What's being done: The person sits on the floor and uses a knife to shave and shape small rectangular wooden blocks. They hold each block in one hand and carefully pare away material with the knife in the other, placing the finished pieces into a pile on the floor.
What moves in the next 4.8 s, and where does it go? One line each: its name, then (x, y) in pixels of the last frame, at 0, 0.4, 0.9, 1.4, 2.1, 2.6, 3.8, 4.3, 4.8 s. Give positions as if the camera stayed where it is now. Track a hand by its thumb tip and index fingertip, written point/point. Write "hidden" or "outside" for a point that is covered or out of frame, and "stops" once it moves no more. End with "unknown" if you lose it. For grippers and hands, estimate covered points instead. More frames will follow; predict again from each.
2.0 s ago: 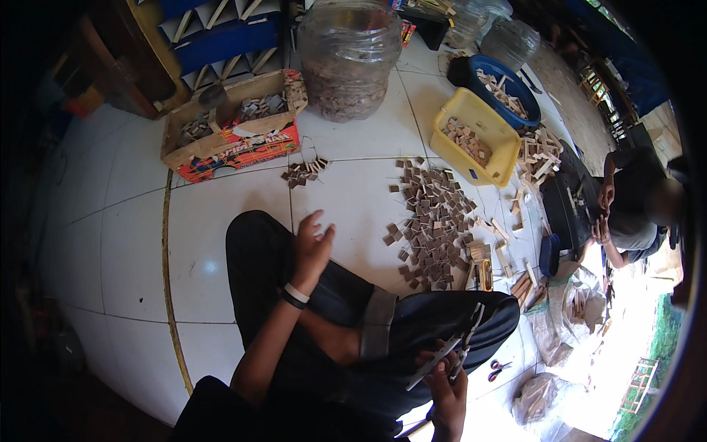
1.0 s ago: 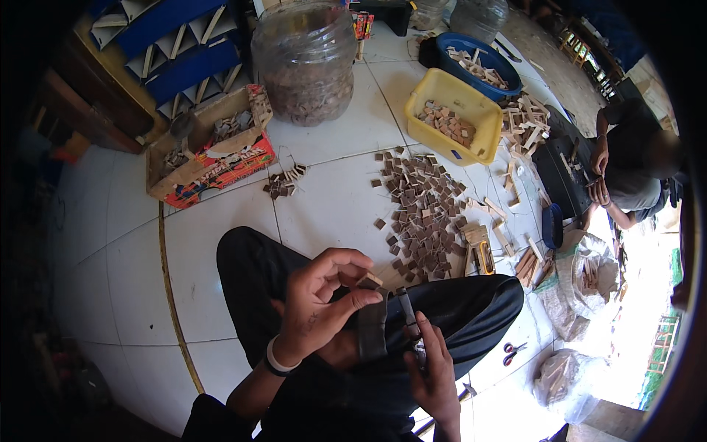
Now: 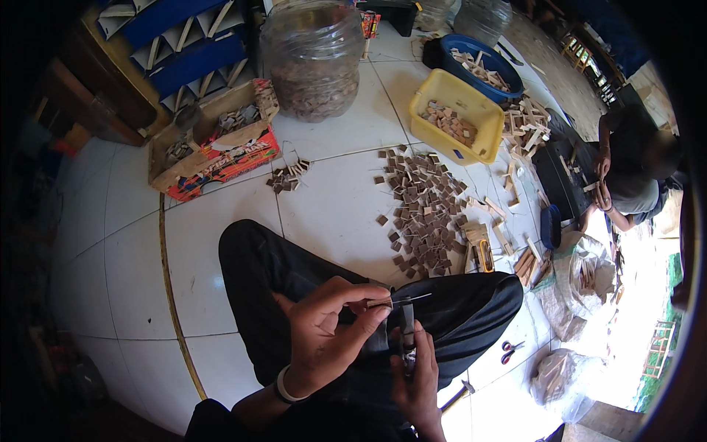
metal pliers: (408, 337) (406, 338) (393, 339) (386, 325) (398, 329) (389, 326) (400, 326) (390, 330) (374, 332)
small brown wooden square with wire: (379, 303) (378, 304) (365, 308) (359, 300) (353, 273) (368, 294) (350, 277) (349, 276) (329, 278)
left hand: (382, 313)/(382, 291) (382, 315)/(382, 292) (374, 319)/(375, 290) (358, 296)/(364, 273) (357, 285)/(362, 247) (371, 302)/(368, 264) (354, 287)/(356, 257) (353, 286)/(353, 262) (335, 287)/(334, 266)
right hand: (396, 357)/(414, 319) (390, 362)/(407, 323) (377, 370)/(391, 326) (394, 360)/(390, 313) (398, 358)/(403, 314) (395, 357)/(401, 311) (403, 356)/(406, 307) (384, 359)/(393, 314) (377, 361)/(380, 315)

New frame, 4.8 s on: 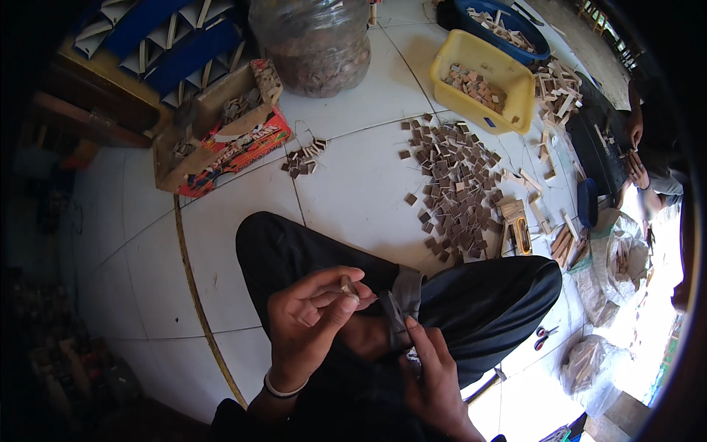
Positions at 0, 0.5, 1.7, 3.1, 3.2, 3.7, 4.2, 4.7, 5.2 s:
metal pliers: (403, 334) (385, 335) (416, 341) (420, 349) (427, 331) (482, 326) (472, 330) (439, 333) (439, 339)
small brown wooden square with wire: (348, 287) (328, 301) (358, 307) (388, 345) (377, 339) (356, 226) hidden hidden hidden
small brown wooden square with wire: (411, 199) (411, 199) (411, 199) (411, 199) (411, 199) (411, 199) (397, 201) (402, 290) (417, 308)
left hand: (356, 296)/(355, 268) (355, 308)/(349, 259) (362, 317)/(362, 290) (395, 354)/(398, 335) (380, 337)/(381, 317) (367, 226)/(364, 212) (400, 206)/(400, 196) (407, 297)/(403, 271) (421, 312)/(417, 289)
right hand: (406, 363)/(409, 317) (396, 365)/(389, 323) (400, 379)/(418, 324) (407, 360)/(417, 358) (423, 350)/(432, 346) (464, 341)/(464, 320) (450, 350)/(461, 322) (423, 351)/(448, 307) (417, 354)/(443, 311)

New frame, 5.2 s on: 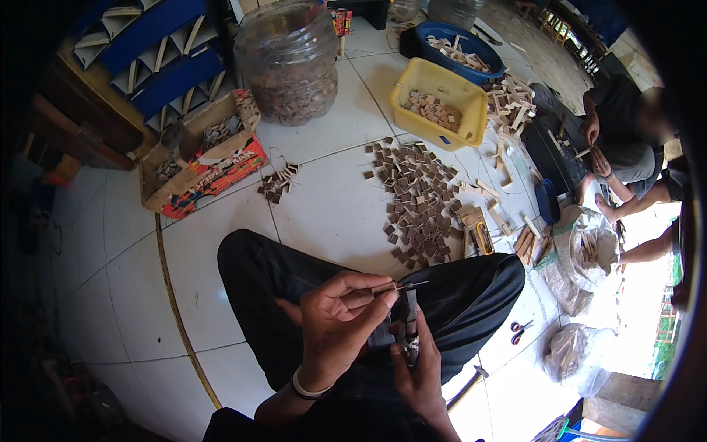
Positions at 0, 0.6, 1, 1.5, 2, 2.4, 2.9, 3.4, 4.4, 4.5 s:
metal pliers: (411, 329) (408, 329) (410, 325) (390, 347) (383, 345) (377, 345) (375, 331) (409, 314) (385, 333) (385, 333)
small brown wooden square with wire: (384, 288) (380, 287) (380, 285) (373, 308) (369, 304) (367, 305) (363, 302) (341, 288) (357, 288) (357, 288)
left hand: (390, 297)/(384, 278) (389, 297)/(384, 276) (382, 296)/(380, 272) (377, 329)/(373, 289) (363, 321)/(351, 287) (356, 323)/(344, 288) (357, 304)/(349, 279) (340, 291)/(329, 262) (342, 289)/(349, 269) (343, 289)/(350, 269)
right hand: (394, 347)/(411, 303) (395, 345)/(409, 303) (391, 348)/(406, 302) (373, 387)/(367, 336) (364, 383)/(368, 325) (361, 386)/(365, 324) (381, 365)/(382, 307) (405, 342)/(421, 292) (389, 359)/(391, 308) (390, 359)/(392, 308)

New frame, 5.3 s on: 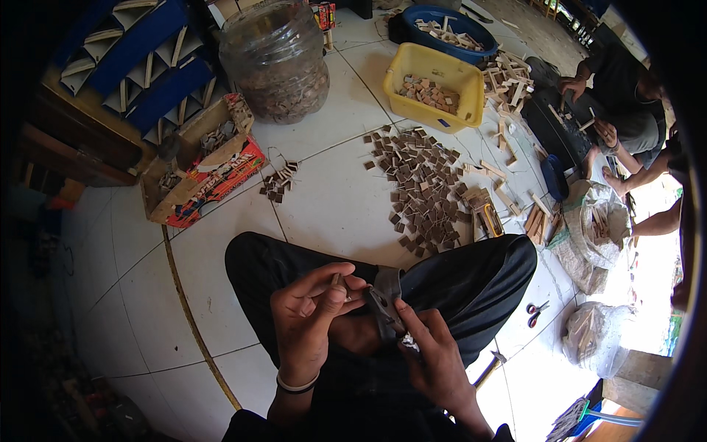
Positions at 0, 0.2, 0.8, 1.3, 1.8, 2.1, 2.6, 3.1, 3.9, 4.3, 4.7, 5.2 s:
metal pliers: (395, 323) (394, 325) (395, 325) (392, 325) (393, 328) (393, 330) (397, 340) (407, 327) (408, 329) (405, 332) (390, 333) (401, 280)
small brown wooden square with wire: (339, 284) (341, 285) (342, 279) (342, 282) (341, 286) (341, 289) (356, 280) (378, 291) (384, 296) (390, 320) (374, 327) (333, 267)
left hand: (340, 286)/(348, 263) (339, 284)/(347, 263) (352, 289)/(347, 253) (357, 290)/(343, 259) (359, 294)/(343, 257) (368, 298)/(370, 261) (346, 299)/(368, 266) (377, 304)/(380, 274) (381, 308)/(384, 278) (387, 330)/(391, 307) (373, 335)/(377, 314) (336, 271)/(334, 253)
right hand: (408, 348)/(400, 299) (402, 356)/(395, 301) (402, 352)/(396, 299) (399, 351)/(395, 300) (397, 355)/(394, 301) (393, 359)/(393, 306) (386, 377)/(384, 321) (395, 363)/(401, 313) (394, 365)/(403, 307) (388, 350)/(385, 346) (374, 345)/(378, 334) (392, 309)/(399, 297)

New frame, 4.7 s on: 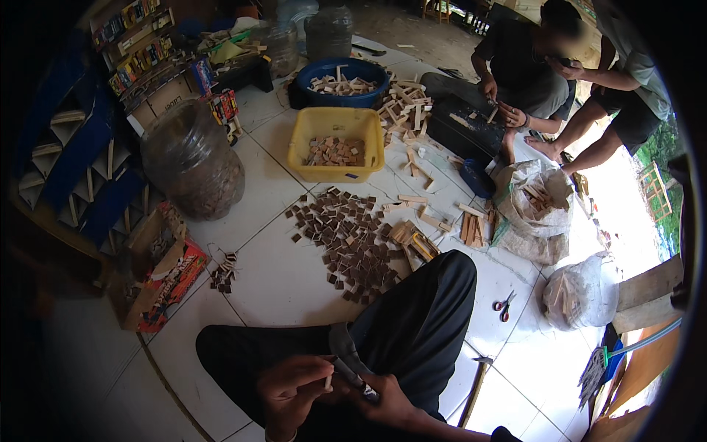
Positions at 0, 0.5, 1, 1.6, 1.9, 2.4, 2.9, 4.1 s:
metal pliers: (356, 379) (350, 331) (380, 341) (382, 334) (385, 339) (376, 350) (394, 359) (393, 325)
small brown wooden square with wire: (328, 379) (281, 339) (233, 300) (220, 284) (219, 286) (221, 283) (227, 265) hidden
left hand: (331, 386)/(326, 368) (284, 342)/(279, 327) (233, 298)/(235, 295) (220, 287)/(222, 284) (218, 284)/(220, 282) (220, 280)/(220, 281) (234, 262)/(237, 262) (344, 275)/(333, 270)
right hand: (344, 393)/(346, 384) (350, 359)/(355, 346) (368, 341)/(365, 335) (373, 344)/(376, 317) (374, 350)/(374, 326) (368, 362)/(361, 347) (391, 374)/(391, 351) (387, 338)/(376, 326)

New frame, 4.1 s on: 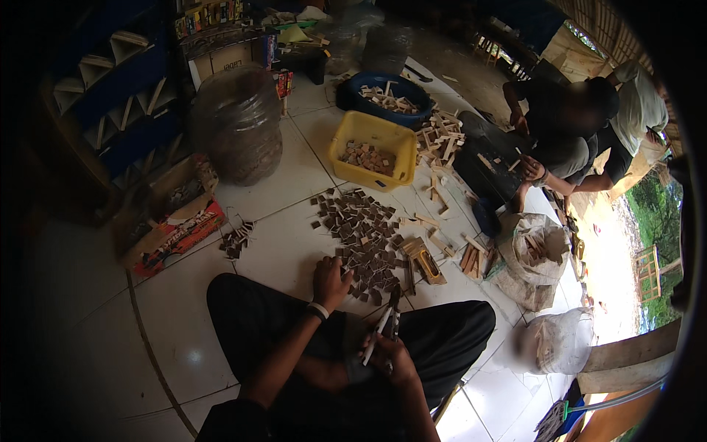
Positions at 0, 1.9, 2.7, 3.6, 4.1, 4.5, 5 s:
metal pliers: (386, 326) (398, 329) (391, 323) (353, 297) (363, 288) (374, 279) (367, 291)
small brown wooden square with wire: (344, 269) (368, 297) (361, 291) (332, 258) (342, 259) (325, 250) (334, 257)
left hand: (349, 271)/(340, 264) (375, 307)/(374, 297) (368, 302)/(369, 290) (338, 263)/(338, 246) (340, 261)/(343, 248) (325, 251)/(333, 249) (337, 261)/(344, 254)
right hand: (378, 336)/(370, 324) (398, 351)/(402, 316) (394, 346)/(396, 309) (345, 325)/(353, 294) (372, 315)/(374, 277) (381, 305)/(382, 270) (373, 318)/(373, 281)

